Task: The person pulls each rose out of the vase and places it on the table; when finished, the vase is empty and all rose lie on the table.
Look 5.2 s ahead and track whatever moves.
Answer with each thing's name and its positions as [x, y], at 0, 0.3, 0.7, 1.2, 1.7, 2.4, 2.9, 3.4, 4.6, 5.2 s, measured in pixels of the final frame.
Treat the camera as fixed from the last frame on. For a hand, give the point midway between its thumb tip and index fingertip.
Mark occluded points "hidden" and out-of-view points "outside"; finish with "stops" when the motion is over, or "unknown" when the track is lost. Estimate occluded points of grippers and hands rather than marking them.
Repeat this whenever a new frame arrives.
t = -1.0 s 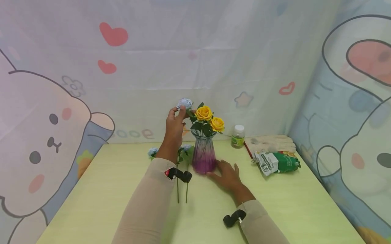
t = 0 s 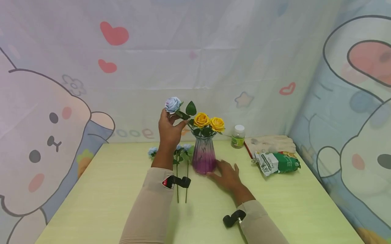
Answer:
light blue rose: [183, 116] [178, 115] [176, 115] [172, 117] [167, 116] [149, 123] [147, 134] [147, 153] [150, 166] [144, 165]
left hand: [181, 114] [179, 115] [180, 119] [185, 121] [177, 117] [160, 119] [154, 129] [152, 153] [153, 167] [148, 166]

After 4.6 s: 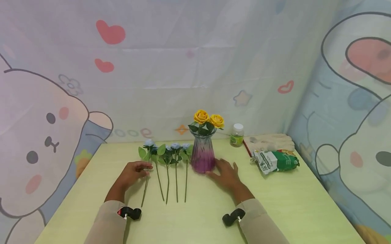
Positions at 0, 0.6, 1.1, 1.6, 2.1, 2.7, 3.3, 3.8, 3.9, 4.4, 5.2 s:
light blue rose: [148, 166] [142, 165] [141, 169] stops
yellow rose: [202, 124] [202, 124] [202, 124] [202, 124] [202, 124] [202, 124] [201, 125] [191, 120] [187, 119] [181, 120] [175, 117]
left hand: [152, 167] [147, 166] [146, 168] [151, 158] [178, 143] [194, 128] [198, 126] [190, 117] [186, 115] [181, 114] [186, 123]

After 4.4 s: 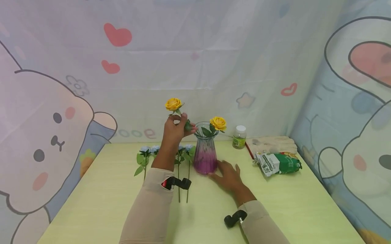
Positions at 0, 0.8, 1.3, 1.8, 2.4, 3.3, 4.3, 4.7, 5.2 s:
yellow rose: [185, 121] [178, 118] [167, 122] [158, 134] [154, 140] [132, 163] [135, 168] stops
left hand: [184, 115] [189, 124] [180, 122] [168, 131] [160, 138] [137, 161] [138, 159] [167, 151] [192, 139]

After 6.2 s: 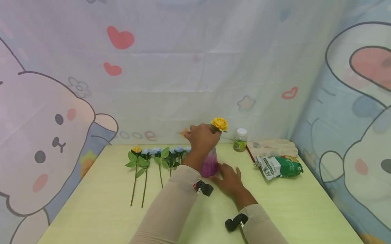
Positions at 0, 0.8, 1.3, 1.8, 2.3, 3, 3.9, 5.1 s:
yellow rose: [216, 129] [200, 123] [193, 122] [187, 124] [181, 124] [162, 133] [155, 151] [126, 171]
left hand: [215, 134] [195, 113] [193, 121] [194, 126] [188, 125] [170, 129] [161, 147] [132, 168]

